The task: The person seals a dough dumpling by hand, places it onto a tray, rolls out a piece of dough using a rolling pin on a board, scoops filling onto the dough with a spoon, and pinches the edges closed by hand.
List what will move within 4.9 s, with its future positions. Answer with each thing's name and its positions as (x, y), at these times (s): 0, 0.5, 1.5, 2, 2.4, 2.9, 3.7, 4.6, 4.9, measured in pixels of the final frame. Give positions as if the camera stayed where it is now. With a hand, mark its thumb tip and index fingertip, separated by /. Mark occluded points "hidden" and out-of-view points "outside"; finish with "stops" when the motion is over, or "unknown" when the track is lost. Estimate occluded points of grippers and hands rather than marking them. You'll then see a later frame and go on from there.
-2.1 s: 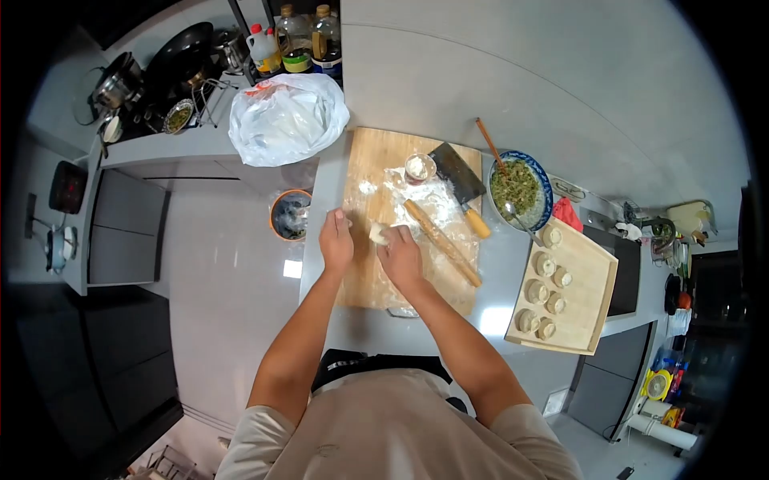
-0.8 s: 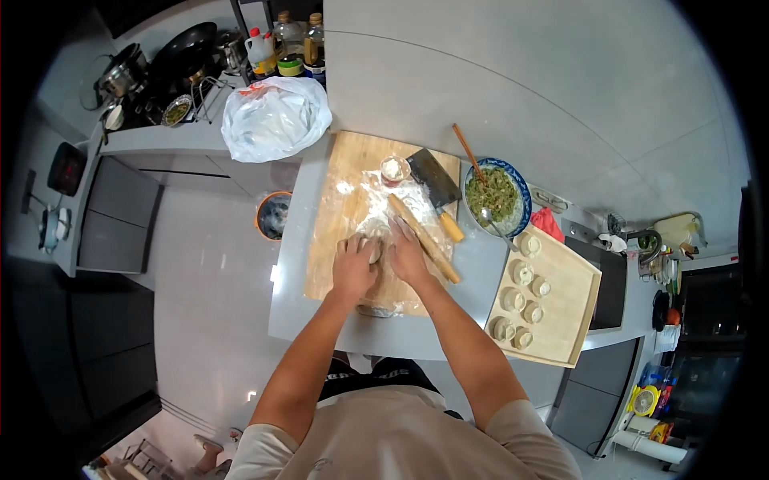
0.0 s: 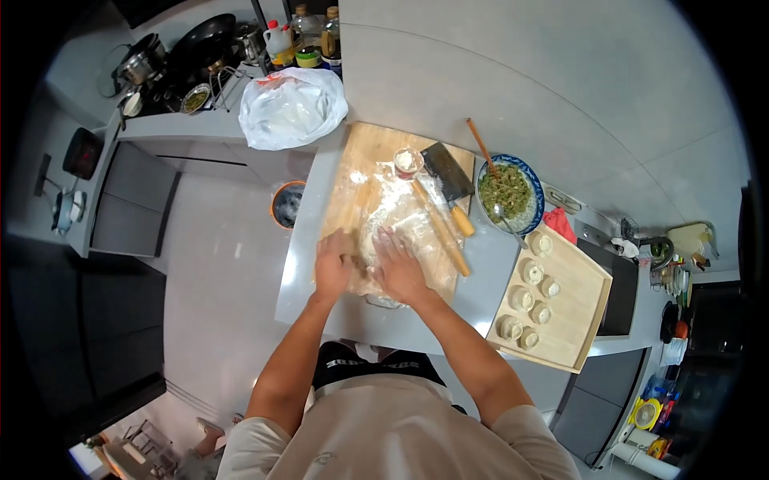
wooden rolling pin: (441, 228) (441, 228) (441, 228) (441, 228) (441, 228) (394, 244) (385, 257) (350, 267) (347, 264)
left hand: (346, 257)/(345, 229) (337, 261)/(339, 239) (339, 257)/(344, 240) (348, 265)/(355, 240) (393, 282)/(387, 251) (337, 237)/(325, 217) (368, 249)/(364, 237) (325, 243)/(315, 248) (316, 241)/(308, 249)
right hand: (376, 267)/(378, 238) (381, 246)/(396, 226) (378, 251)/(392, 231) (385, 274)/(384, 245) (417, 255)/(422, 232) (422, 268)/(426, 251) (398, 235)/(397, 234) (333, 206)/(341, 204) (332, 205)/(328, 196)

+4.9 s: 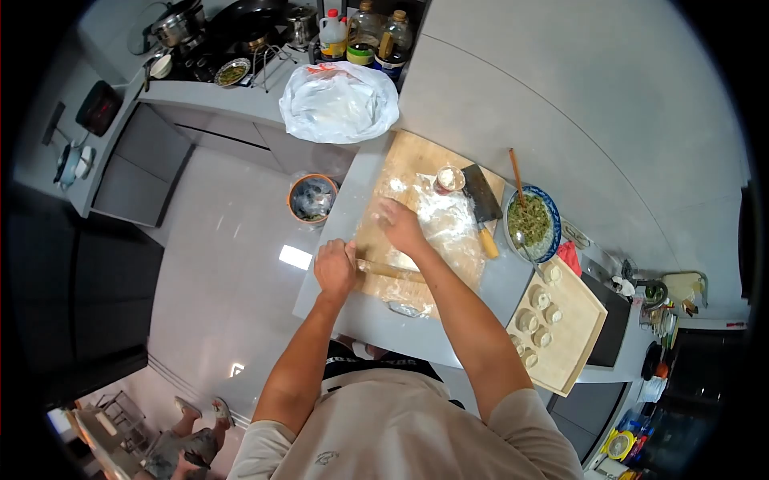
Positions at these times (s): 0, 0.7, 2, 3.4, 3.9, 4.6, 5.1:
wooden rolling pin: (387, 271) (405, 279) (417, 254) (417, 248) (417, 250) (412, 278) (411, 279)
left hand: (354, 243)/(344, 250) (376, 256)/(376, 250) (405, 231)/(391, 207) (405, 219)/(386, 197) (404, 220)/(392, 199) (388, 263)/(379, 242) (393, 274)/(378, 246)
right hand: (378, 211)/(375, 201) (421, 298)/(427, 284) (433, 249)/(454, 227) (437, 235)/(461, 213) (437, 233)/(454, 214) (431, 294)/(440, 276) (427, 292)/(449, 269)

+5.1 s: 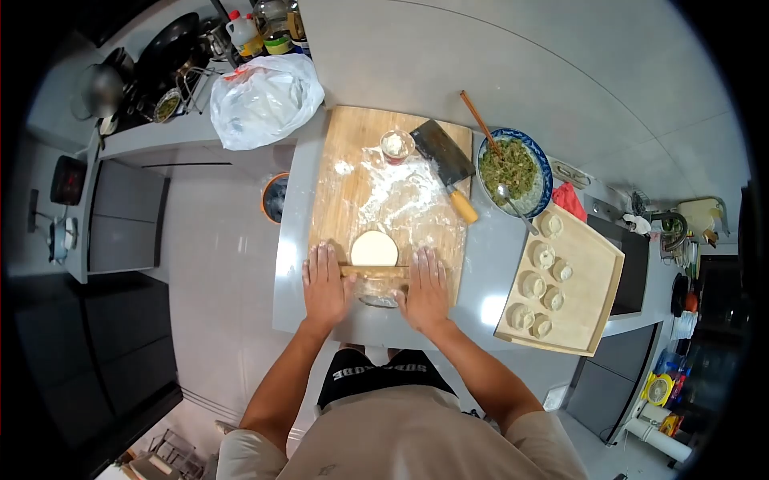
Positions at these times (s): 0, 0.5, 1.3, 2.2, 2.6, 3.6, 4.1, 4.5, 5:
wooden rolling pin: (375, 271) (381, 267) (373, 273) (369, 244) (376, 280) (372, 274) (373, 267) (407, 215) (413, 216)
left hand: (353, 270)/(329, 243) (358, 264)/(348, 238) (338, 264)/(323, 242) (343, 225)/(321, 202) (370, 243)/(361, 232) (347, 273)/(325, 246) (346, 260)/(330, 234) (355, 240)/(352, 221) (377, 259)/(375, 248)
right hand: (396, 282)/(416, 250) (419, 275)/(415, 258) (401, 284)/(405, 260) (391, 233)/(409, 201) (413, 281)/(409, 269) unknown

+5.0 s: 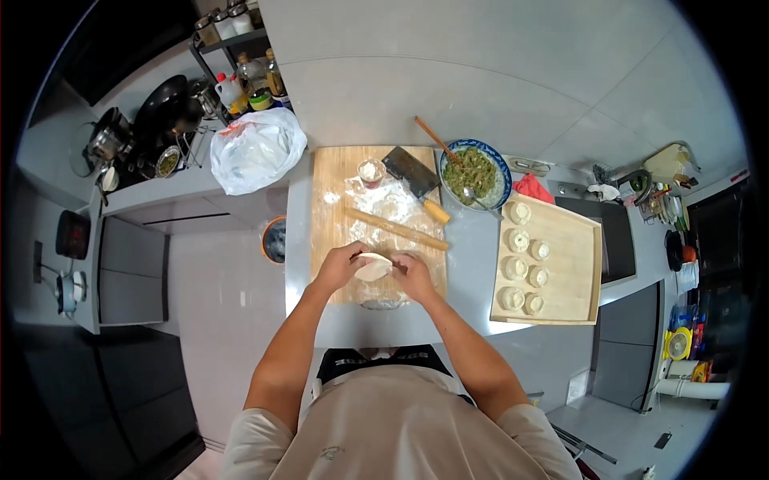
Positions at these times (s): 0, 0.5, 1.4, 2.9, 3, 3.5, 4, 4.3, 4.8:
piece of white dough: (373, 266) (371, 251) (446, 205) (439, 200) (437, 199) (436, 194) (442, 187) (435, 195) (454, 185)
metal spoon: (479, 202) (479, 202) (484, 195) (476, 190) (471, 189) (476, 197) (494, 192) (480, 203) (471, 196)
left hand: (370, 261)/(367, 253) (336, 238)/(370, 229) (431, 187)/(449, 184) (424, 182)/(440, 179) (421, 181)/(439, 178) (420, 174)/(436, 171) (425, 168)/(443, 166) (418, 176)/(435, 173) (436, 166)/(456, 165)
right hand: (392, 267)/(396, 253) (396, 232)/(403, 228) (494, 195)/(494, 194) (484, 191)/(482, 186) (480, 193)/(478, 187) (494, 193)/(488, 192) (514, 192)/(509, 191) (501, 198)/(494, 198) (497, 204)/(493, 196)

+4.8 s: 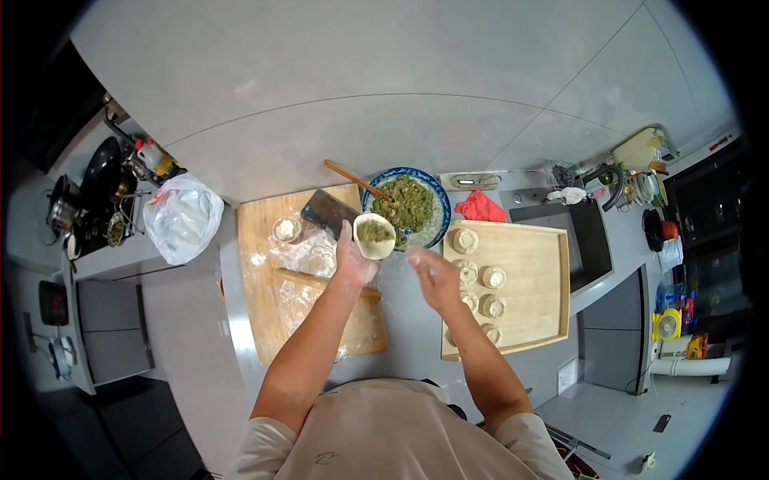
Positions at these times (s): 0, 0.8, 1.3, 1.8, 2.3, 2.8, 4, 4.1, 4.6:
piece of white dough: (374, 236) (364, 241) (361, 244) (365, 248) (368, 255) (345, 308) (290, 342) (290, 342) (296, 346)
metal spoon: (394, 246) (385, 254) (386, 254) (408, 248) stops
left hand: (348, 221)/(373, 213) (340, 225)/(359, 220) (338, 227)/(356, 221) (343, 231)/(360, 228) (345, 238)/(364, 235) (352, 312)/(345, 284) (294, 345)/(285, 325) (297, 343)/(290, 325) (296, 342)/(297, 329)
right hand: (417, 262)/(413, 252) (405, 279)/(398, 269) (406, 284)/(400, 271) (420, 269)/(417, 258) (414, 271)/(413, 254) (371, 328)/(365, 324) (309, 349)/(313, 338) stops

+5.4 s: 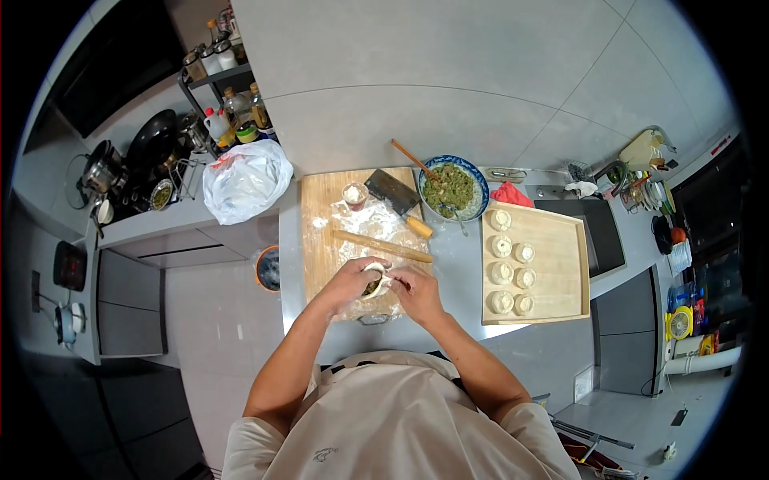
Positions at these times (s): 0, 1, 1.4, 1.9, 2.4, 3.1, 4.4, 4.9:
piece of white dough: (376, 280) (378, 272) (379, 272) (377, 265) (380, 268) (377, 264) (376, 257) (378, 254)
left hand: (380, 276)/(389, 264) (381, 270)/(384, 256) (383, 269)/(389, 257) (379, 264)/(383, 249) (382, 268)/(391, 258) (378, 263)/(382, 247) (350, 228)/(374, 236) (353, 233)/(379, 236)
right hand: (390, 281)/(391, 273) (392, 278)/(394, 270) (392, 277)/(395, 269) (390, 278)/(395, 265) (396, 276)/(396, 268) (389, 275)/(391, 265) (388, 267)/(389, 254) (385, 263)/(392, 253)

